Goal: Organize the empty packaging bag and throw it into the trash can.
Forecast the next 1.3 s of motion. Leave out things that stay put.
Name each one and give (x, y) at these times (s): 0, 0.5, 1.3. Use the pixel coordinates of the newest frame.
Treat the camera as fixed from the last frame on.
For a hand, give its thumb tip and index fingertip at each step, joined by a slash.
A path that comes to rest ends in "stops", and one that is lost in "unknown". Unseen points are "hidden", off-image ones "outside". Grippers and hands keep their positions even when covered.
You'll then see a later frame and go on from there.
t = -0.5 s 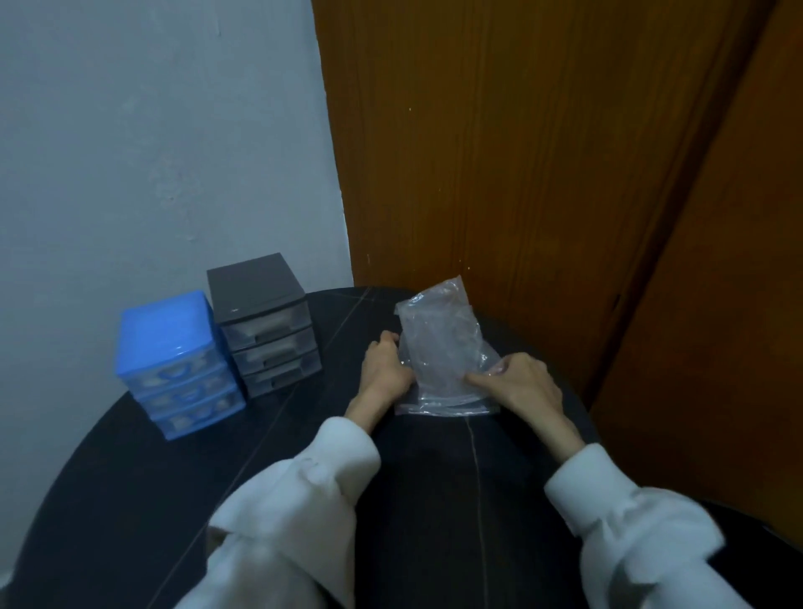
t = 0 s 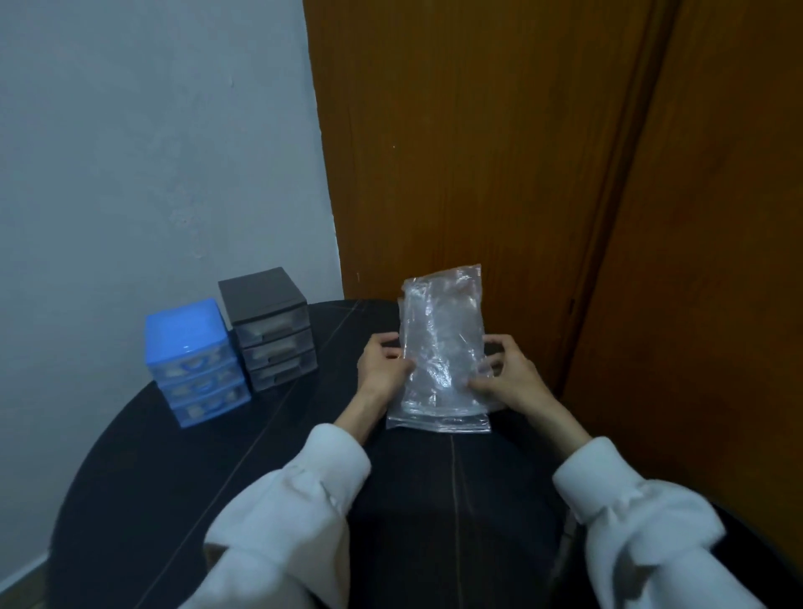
clear plastic packaging bag: (442, 350) (596, 353) (674, 576)
left hand: (415, 362)/(395, 336) (552, 366)/(539, 326) (568, 463)/(562, 413)
right hand: (460, 379)/(477, 338) (625, 349)/(630, 327) (726, 596)/(738, 576)

